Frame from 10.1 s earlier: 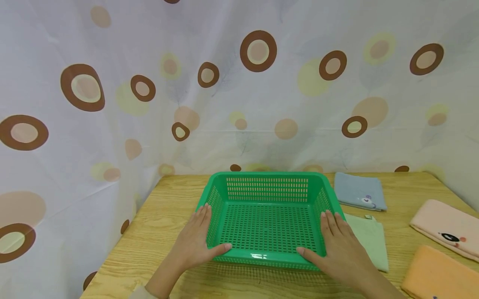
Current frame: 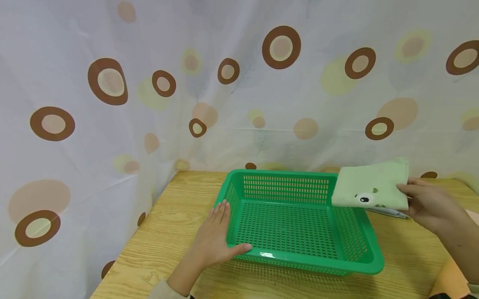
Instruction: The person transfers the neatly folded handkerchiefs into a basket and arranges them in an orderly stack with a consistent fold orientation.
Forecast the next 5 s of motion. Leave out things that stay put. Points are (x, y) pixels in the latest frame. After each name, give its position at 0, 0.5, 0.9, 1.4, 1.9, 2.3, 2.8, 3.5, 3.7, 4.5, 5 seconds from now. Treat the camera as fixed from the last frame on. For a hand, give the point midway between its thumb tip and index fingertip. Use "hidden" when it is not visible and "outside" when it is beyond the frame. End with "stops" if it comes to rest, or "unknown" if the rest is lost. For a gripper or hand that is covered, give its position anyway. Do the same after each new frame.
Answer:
light green folded handkerchief: hidden hidden hidden (325, 192) (311, 196) (302, 200) (294, 203) (278, 207) (273, 209) (257, 220) (252, 224)

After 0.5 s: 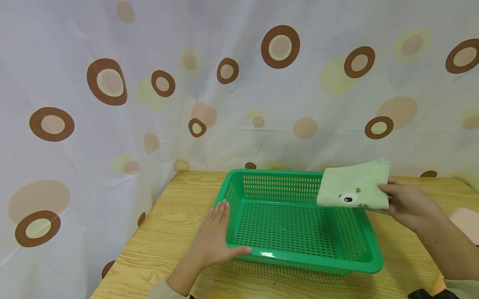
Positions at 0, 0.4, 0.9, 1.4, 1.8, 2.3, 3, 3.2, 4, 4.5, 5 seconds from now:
light green folded handkerchief: hidden hidden (324, 192) (310, 195) (302, 199) (293, 202) (277, 207) (273, 209) (256, 219) (251, 223) (252, 228)

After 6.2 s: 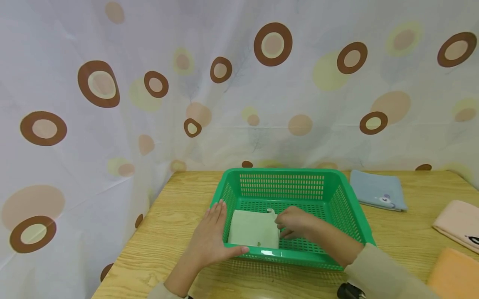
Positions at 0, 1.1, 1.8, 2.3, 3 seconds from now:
right hand: (282, 218) (299, 194) (314, 185) (326, 181) (348, 180)

